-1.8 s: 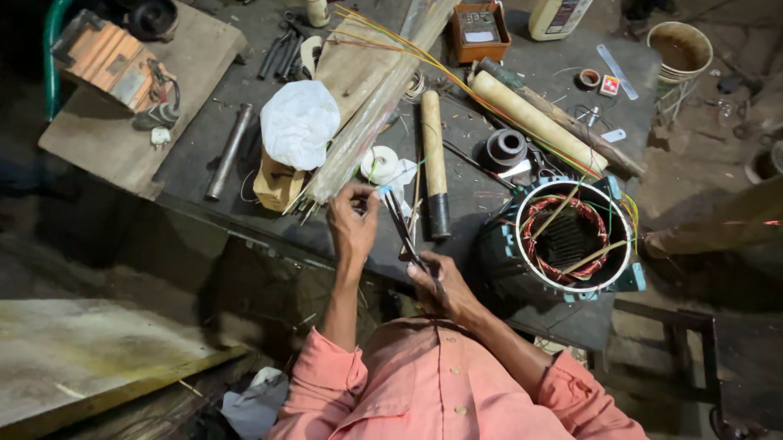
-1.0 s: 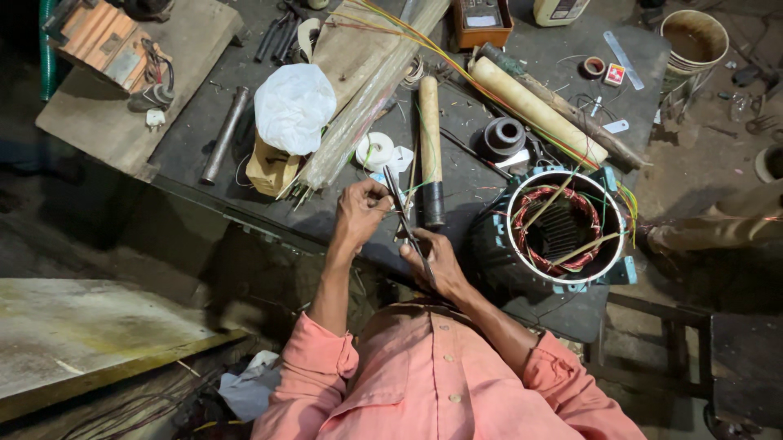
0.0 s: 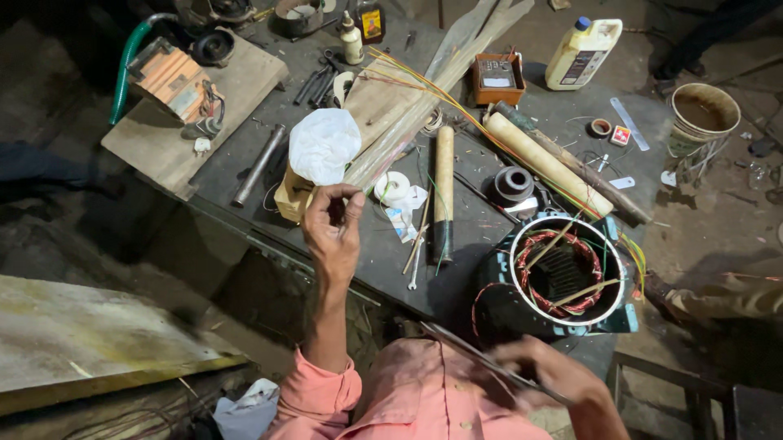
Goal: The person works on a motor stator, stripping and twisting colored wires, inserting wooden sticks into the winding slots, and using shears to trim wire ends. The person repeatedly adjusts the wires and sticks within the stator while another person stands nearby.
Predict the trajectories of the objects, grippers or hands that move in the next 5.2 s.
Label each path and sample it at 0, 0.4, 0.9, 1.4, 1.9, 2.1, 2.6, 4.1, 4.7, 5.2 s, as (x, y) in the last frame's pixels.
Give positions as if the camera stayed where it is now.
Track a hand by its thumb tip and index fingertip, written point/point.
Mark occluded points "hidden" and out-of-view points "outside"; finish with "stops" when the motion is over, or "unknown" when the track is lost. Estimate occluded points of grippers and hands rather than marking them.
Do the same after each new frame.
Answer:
large metal shears: (492, 364) (589, 361) (576, 311) (665, 380) (681, 347) (673, 314) (647, 309) (639, 293) (639, 295) (640, 306)
long green wire sleeve: (379, 208) (474, 214) (578, 286) (692, 283) (696, 267) (681, 260) (667, 245) (645, 238) (636, 241) (648, 250)
left hand: (365, 193)/(358, 192) (457, 212)/(447, 205) (547, 285)/(542, 272) (643, 289)/(640, 280) (647, 268)/(643, 259) (630, 261)/(627, 250) (682, 252)/(677, 242) (678, 246)/(671, 241) (673, 252)/(665, 243) (687, 263)/(680, 259)
right hand: (518, 406)/(484, 371) (606, 429)/(548, 357) (594, 368)/(568, 329) outside/(650, 393) (741, 408)/(661, 351) (703, 366)/(657, 325) (645, 348)/(656, 301) (647, 341)/(652, 304) (646, 342)/(649, 302) (660, 357)/(655, 316)

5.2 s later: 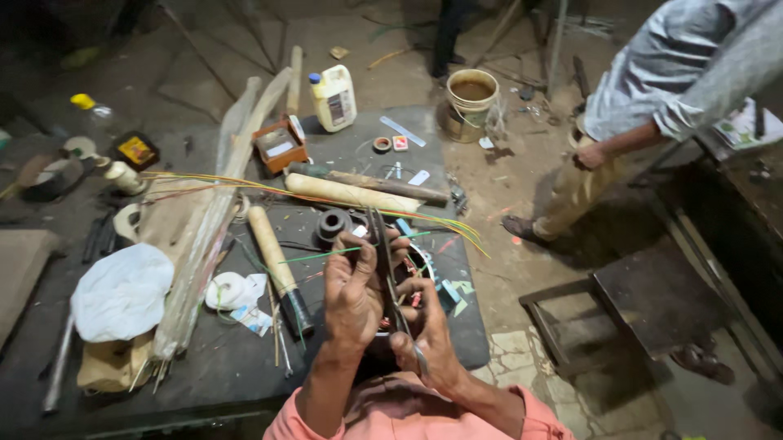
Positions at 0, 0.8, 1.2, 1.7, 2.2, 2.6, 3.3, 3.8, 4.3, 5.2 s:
large metal shears: (390, 291) (440, 167) (458, 143) (481, 145) (443, 172) (404, 168) (377, 208) stops
long green wire sleeve: (336, 252) (386, 208) (405, 205) (407, 219) (382, 256) (363, 252) (385, 345) (336, 327) (334, 297) (306, 287)
short green wire sleeve: hidden hidden hidden hidden hidden hidden hidden (418, 284) (520, 223) (447, 353)
thin copper lead wire: hidden hidden hidden hidden hidden hidden hidden hidden (454, 334) (403, 360)
left hand: (368, 245)/(367, 244) (415, 198)/(405, 199) (434, 194)/(426, 198) (441, 206)/(433, 208) (419, 247)/(415, 245) (404, 247)/(398, 246) (430, 338)/(423, 330) (366, 349)/(365, 333) (365, 313)/(359, 305) (345, 314)/(346, 303)
right hand: (393, 336)/(401, 293) (445, 211)/(433, 186) (468, 182)/(452, 156) (497, 174)/(484, 139) (456, 175)/(444, 145) (414, 162)/(397, 141) (484, 333)/(478, 311) (434, 308)/(423, 294) (513, 245)/(513, 238) (455, 369)/(454, 372)

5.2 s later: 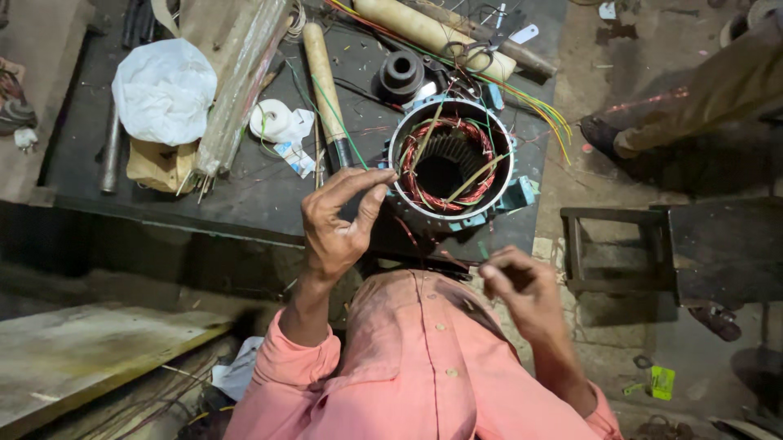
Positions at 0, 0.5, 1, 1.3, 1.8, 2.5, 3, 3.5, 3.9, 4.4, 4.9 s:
long green wire sleeve: (346, 137) (494, 202) (486, 155) (475, 160) (475, 167) (477, 157) (467, 164) (506, 212) (478, 165) (499, 208) (471, 157)
short green wire sleeve: (483, 252) (497, 240) (563, 238) (545, 247) (509, 265) (565, 409) (563, 331) (560, 263) (558, 215) (599, 278) (641, 342)
thin copper lead wire: (438, 251) (460, 262) (509, 244) (498, 259) (455, 275) (489, 267) (468, 278) (481, 291) (480, 283) (472, 322) (488, 252)
left hand: (386, 183)/(390, 170) (461, 265)/(461, 249) (475, 232)/(469, 222) (466, 234)/(470, 220) (461, 248)/(462, 237) (473, 239)/(467, 233) (465, 244)/(461, 236) (460, 278)/(462, 270) (459, 245)/(459, 236) (471, 276)/(471, 263) (455, 228)/(453, 220)
right hand: (486, 270)/(483, 272) (519, 258)/(495, 255) (540, 272)/(540, 248) (488, 305)/(560, 265) (491, 279)/(498, 275) (495, 327)/(579, 379) (486, 289)/(493, 292) (525, 217)/(521, 215) (539, 245)/(547, 245) (493, 283)/(502, 276) (580, 323)/(590, 309)

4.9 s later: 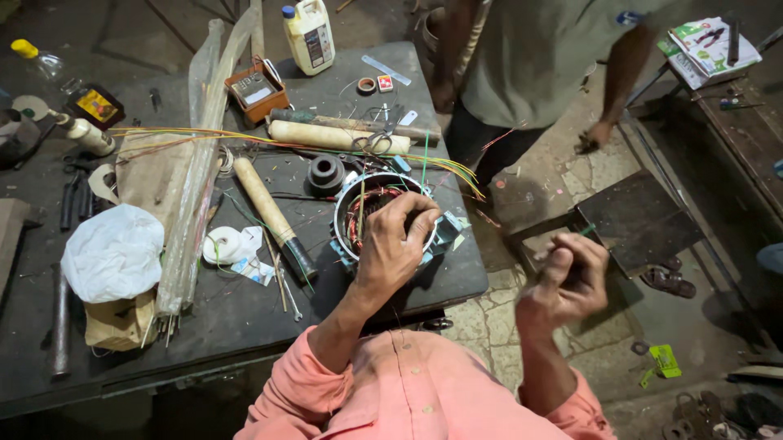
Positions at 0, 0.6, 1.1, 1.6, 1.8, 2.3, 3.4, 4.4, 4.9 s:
long green wire sleeve: (426, 159) (427, 161) (334, 133) (227, 102) (218, 102) (164, 198) (438, 214) (371, 202) (401, 203)
thin copper lead wire: (462, 183) (446, 213) (434, 195) (451, 210) (459, 199) (393, 252) (432, 280) (349, 252) (390, 268)
left hand: (435, 210)/(431, 208) (432, 210)/(434, 202) (421, 188)/(419, 184) (280, 135)/(281, 136) (268, 146)/(268, 147) (233, 260)/(222, 246) (423, 286)/(425, 275) (348, 259)/(354, 252) (373, 258)/(382, 252)
right hand: (544, 239)/(546, 228) (451, 227)/(447, 230) (436, 210)/(433, 214) (458, 212)/(453, 218) (451, 223)/(448, 226) (404, 250)/(410, 247) (438, 282)/(443, 282) (347, 260)/(352, 249) (391, 289)/(396, 276)

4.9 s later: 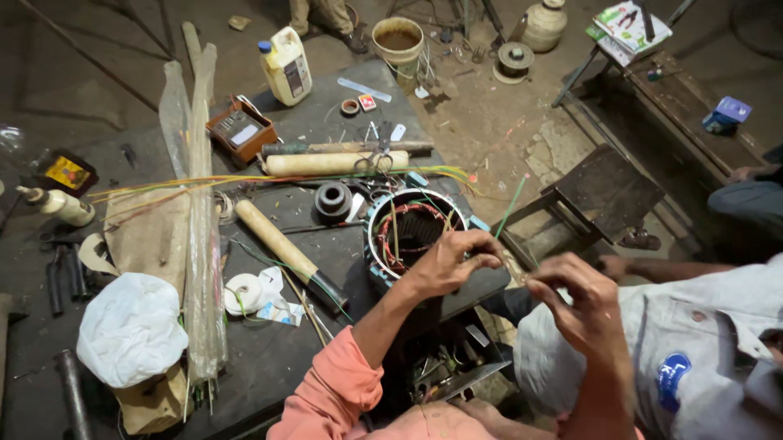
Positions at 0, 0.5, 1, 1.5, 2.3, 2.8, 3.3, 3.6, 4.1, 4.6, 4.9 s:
long green wire sleeve: (510, 207) (511, 212) (514, 216) (542, 235) (500, 282) (502, 298) (500, 291) (501, 293) (504, 293) (507, 297) (510, 303)
short green wire sleeve: hidden hidden hidden (654, 309) hidden hidden (582, 403) (611, 418) (610, 416) (615, 420) (613, 431)
thin copper lead wire: (516, 268) (505, 265) (516, 268) (557, 304) (523, 366) (527, 380) (533, 396) (531, 385) (533, 384) (536, 386) (538, 392)
left hand: (495, 262)/(499, 255) (497, 266)/(502, 264) (506, 274)/(507, 271) (539, 298)/(536, 291) (501, 355)/(500, 342) (508, 382)/(510, 366) (508, 386)/(512, 368) (507, 383)/(513, 368) (511, 383)/(518, 368) (514, 387)/(522, 373) (519, 393)/(526, 378)
right hand: (525, 286)/(529, 273) (513, 274)/(514, 267) (513, 278)/(523, 270) (580, 303)/(584, 302) (553, 381)/(552, 385) (555, 400)/(554, 388) (600, 400)/(616, 402) (603, 412)/(632, 413) (595, 409)/(622, 406) (595, 407)/(625, 413) (583, 413)/(625, 420)

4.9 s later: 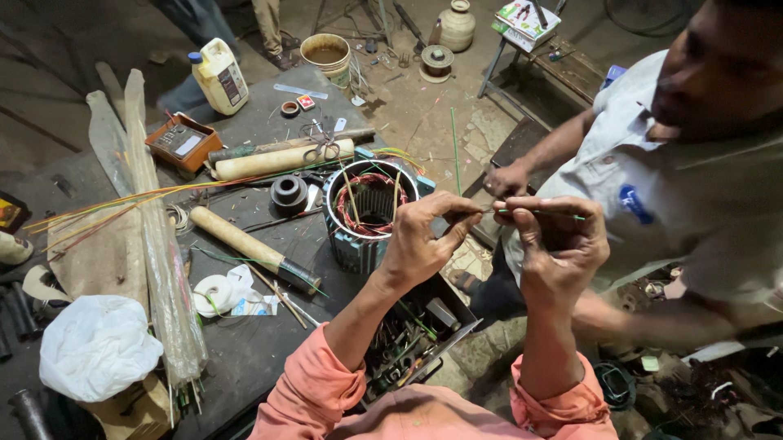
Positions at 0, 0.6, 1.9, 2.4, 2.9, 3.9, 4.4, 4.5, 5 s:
long green wire sleeve: (455, 150) (453, 157) (451, 153) (464, 158) (466, 161) (453, 150) (441, 146) stops
short green wire sleeve: (542, 214) (539, 223) (537, 212) (551, 216) (539, 219) (501, 198) (499, 186) stops
thin copper lead wire: (488, 210) (485, 218) (481, 211) (491, 213) (488, 214) (470, 201) (469, 192) stops
left hand: (476, 220)/(478, 207) (473, 228)/(475, 215) (468, 222)/(472, 208) (473, 227)/(482, 211) (472, 230)/(480, 213) (457, 215)/(465, 201) (454, 205)/(460, 193) stops
right hand: (521, 211)/(548, 202) (512, 217)/(542, 207) (508, 208)/(521, 198) (522, 210)/(535, 200) (499, 216)/(514, 206) (473, 203)/(479, 201) (471, 191)/(475, 190) (477, 189)/(478, 188) (477, 187)/(476, 184)

